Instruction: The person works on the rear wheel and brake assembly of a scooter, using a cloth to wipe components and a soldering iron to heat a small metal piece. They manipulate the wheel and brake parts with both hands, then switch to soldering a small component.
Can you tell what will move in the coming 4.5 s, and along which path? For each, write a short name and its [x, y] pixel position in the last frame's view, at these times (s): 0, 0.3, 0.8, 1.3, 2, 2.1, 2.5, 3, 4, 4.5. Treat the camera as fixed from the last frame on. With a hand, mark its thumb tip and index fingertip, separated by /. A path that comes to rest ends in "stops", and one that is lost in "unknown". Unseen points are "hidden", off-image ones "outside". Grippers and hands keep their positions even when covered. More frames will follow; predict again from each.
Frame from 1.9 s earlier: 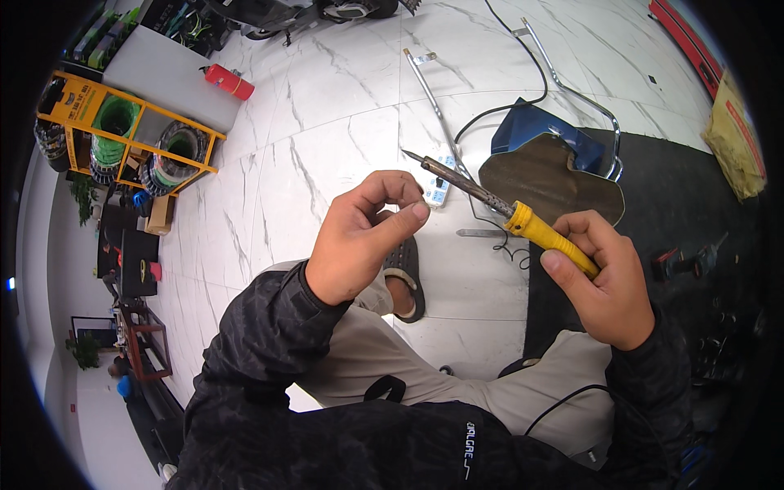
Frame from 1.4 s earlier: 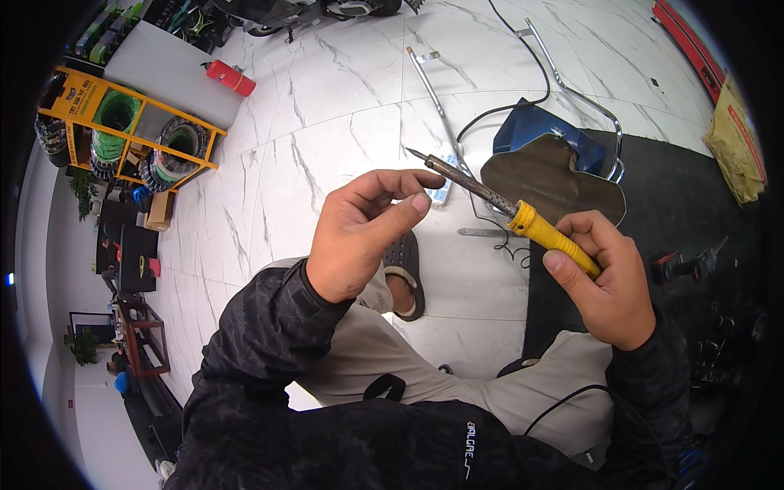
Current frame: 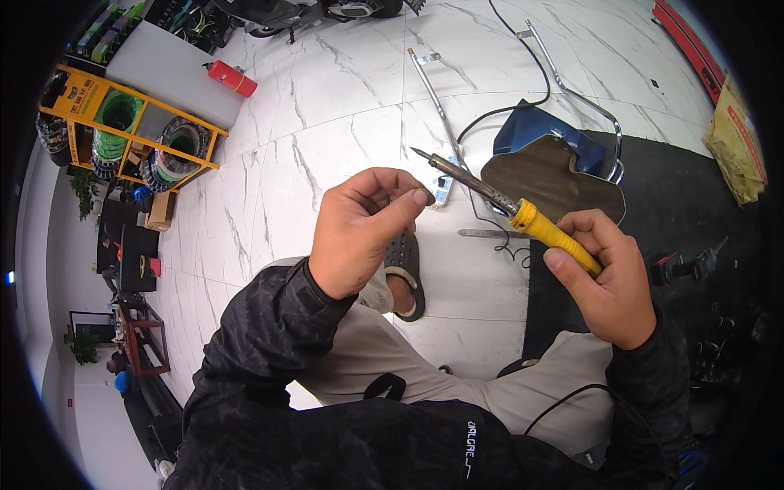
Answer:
yellow-handled soldering iron: [521, 213] [521, 212] [523, 211] [524, 210] [529, 206] [529, 205] [534, 201] [521, 215] stops
left hand: [421, 196]/[421, 189] [421, 195]/[423, 186] [423, 197]/[423, 190] [424, 198]/[424, 192] [425, 198]/[425, 193] [425, 197]/[425, 192] [418, 189]/[420, 184] [422, 191]/[421, 186] [382, 167]/[385, 159] [383, 168]/[384, 160]
right hand: [550, 257]/[563, 235] [549, 256]/[563, 234] [552, 255]/[565, 233] [554, 256]/[566, 232] [557, 251]/[569, 230] [558, 250]/[570, 229] [561, 244]/[572, 228] [552, 257]/[564, 237] stops

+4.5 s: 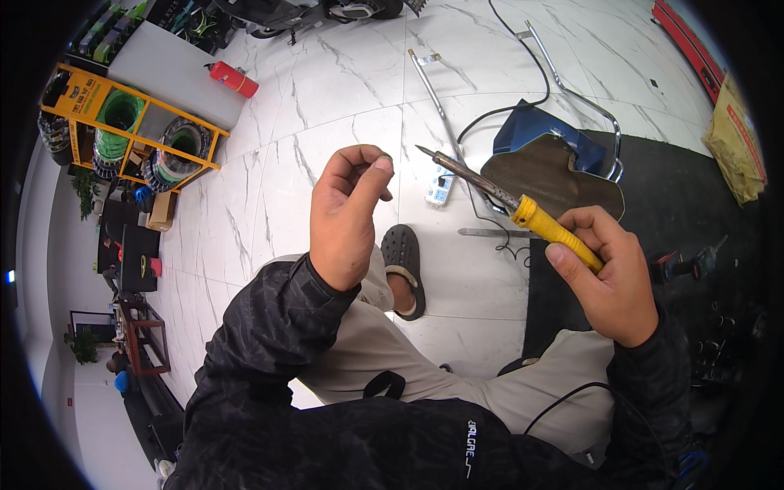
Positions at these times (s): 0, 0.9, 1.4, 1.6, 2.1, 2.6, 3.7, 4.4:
yellow-handled soldering iron: [521, 208] [521, 209] [520, 210] [515, 208] [517, 213] [517, 218] [518, 218] [513, 228]
left hand: [382, 164]/[384, 157] [384, 163]/[386, 156] [441, 255]/[439, 261] [503, 322]/[492, 322] [503, 324]/[489, 319] unknown

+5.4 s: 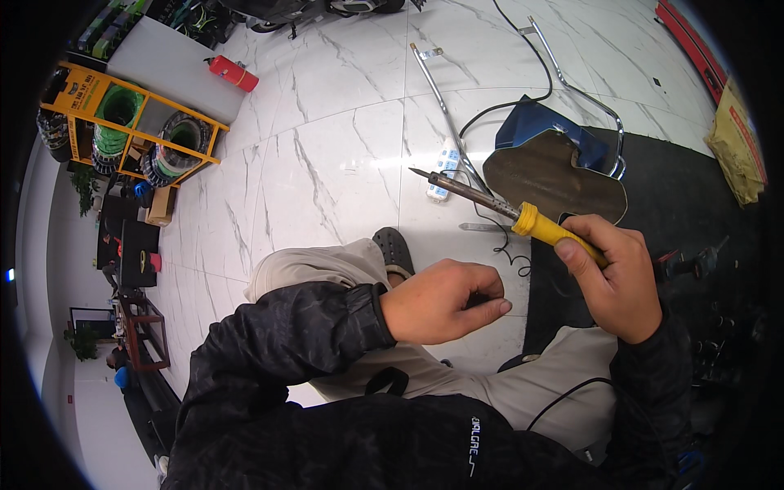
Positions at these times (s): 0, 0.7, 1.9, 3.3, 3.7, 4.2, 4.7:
yellow-handled soldering iron: [522, 217] [524, 216] [532, 212] [521, 207] [511, 244] [529, 270] [535, 264]
left hand: [507, 313]/[494, 306] [507, 312]/[495, 303] [507, 311]/[496, 302] [531, 270]/[535, 251] [521, 282]/[542, 272] [520, 317]/[532, 299] [535, 316]/[538, 301]
right hand: [562, 245]/[566, 235] [557, 257]/[575, 229] [574, 235]/[571, 233] [542, 246]/[534, 260] [538, 277]/[520, 309] [517, 340]/[525, 325] [529, 341]/[530, 328]

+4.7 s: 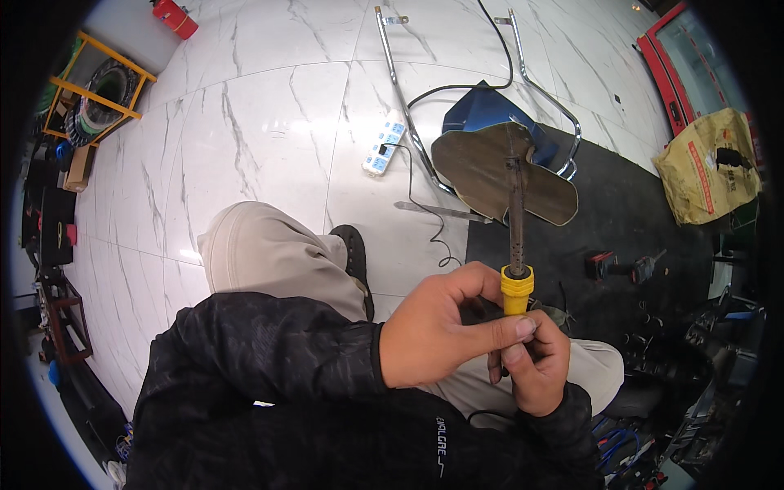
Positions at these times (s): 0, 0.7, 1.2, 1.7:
right hand: [506, 351]/[502, 334] [502, 349]/[504, 330] [498, 345]/[521, 324] [502, 340]/[533, 324]

